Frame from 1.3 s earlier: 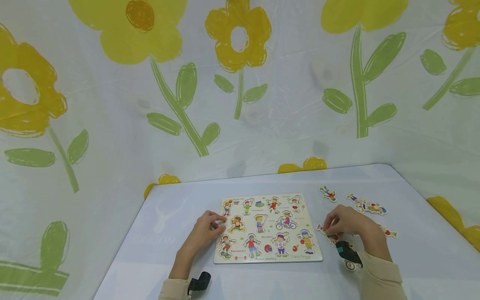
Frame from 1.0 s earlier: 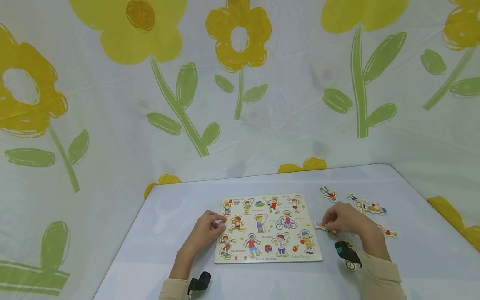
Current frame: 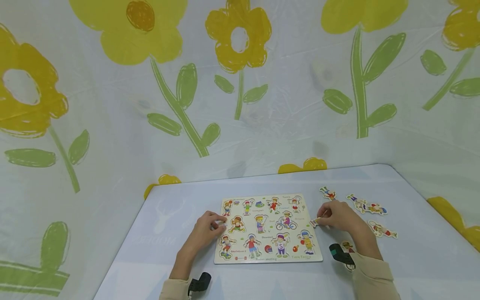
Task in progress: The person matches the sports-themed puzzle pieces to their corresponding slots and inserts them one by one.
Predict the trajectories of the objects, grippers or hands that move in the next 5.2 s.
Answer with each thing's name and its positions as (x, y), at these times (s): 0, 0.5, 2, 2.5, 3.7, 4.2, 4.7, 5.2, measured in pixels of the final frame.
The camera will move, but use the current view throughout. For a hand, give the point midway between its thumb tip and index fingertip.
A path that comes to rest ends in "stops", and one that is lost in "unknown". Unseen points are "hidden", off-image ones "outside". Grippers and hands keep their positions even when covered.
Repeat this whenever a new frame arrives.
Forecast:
puzzle piece of child in green shirt: (317, 223) (316, 222) (302, 216) (289, 216) (248, 209) stops
right hand: (318, 222) (318, 221) (300, 214) (288, 214) (247, 209) stops

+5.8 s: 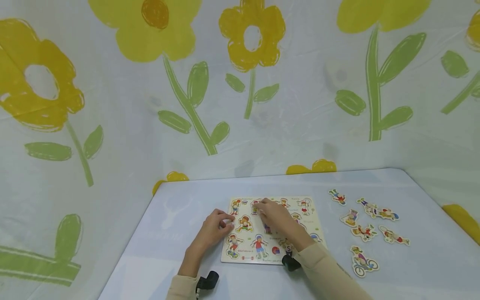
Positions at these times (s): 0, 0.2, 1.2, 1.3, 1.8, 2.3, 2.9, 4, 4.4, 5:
right hand: (254, 211) (256, 214) (290, 213) (292, 212) (314, 210) (333, 215) (351, 216) (350, 219) (349, 216) (345, 217)

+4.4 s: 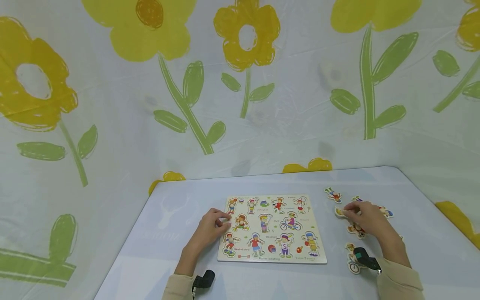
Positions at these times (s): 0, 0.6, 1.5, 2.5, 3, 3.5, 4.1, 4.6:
puzzle piece of golfer in purple shirt: (343, 213) (341, 212) (340, 214) (313, 216) (294, 221) (275, 224) (264, 223) (264, 223)
right hand: (344, 214) (340, 215) (338, 216) (312, 215) (294, 219) (274, 225) (263, 223) (262, 223)

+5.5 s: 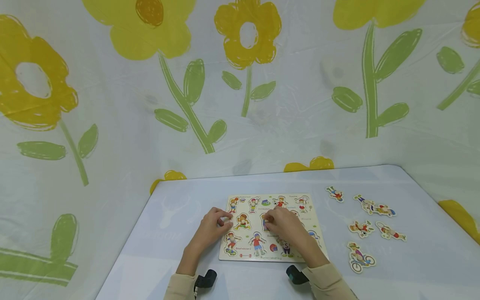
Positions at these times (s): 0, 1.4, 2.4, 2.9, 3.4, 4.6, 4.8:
right hand: (263, 224) (266, 223) (308, 200) (325, 197) (333, 196) (333, 198) (335, 201)

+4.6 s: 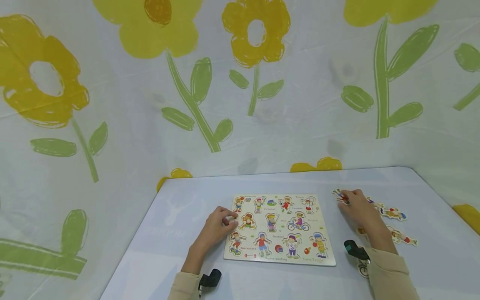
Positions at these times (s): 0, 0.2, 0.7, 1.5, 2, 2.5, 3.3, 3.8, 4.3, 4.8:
puzzle piece of skater in red and blue: (341, 196) (341, 201) (341, 202) (342, 205) (342, 205) (343, 204) (343, 204) (339, 205) (327, 203) (316, 206)
right hand: (340, 200) (343, 203) (344, 205) (345, 207) (344, 209) (341, 208) (340, 210) (337, 208) (326, 206) (315, 208)

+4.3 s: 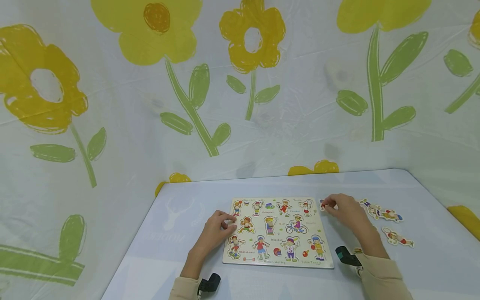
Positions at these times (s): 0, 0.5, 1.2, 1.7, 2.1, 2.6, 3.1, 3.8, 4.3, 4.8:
puzzle piece of skater in red and blue: (325, 206) (313, 209) (287, 222) (275, 234) (267, 240) (259, 246) stops
right hand: (323, 209) (312, 211) (287, 224) (272, 235) (266, 239) (258, 247) stops

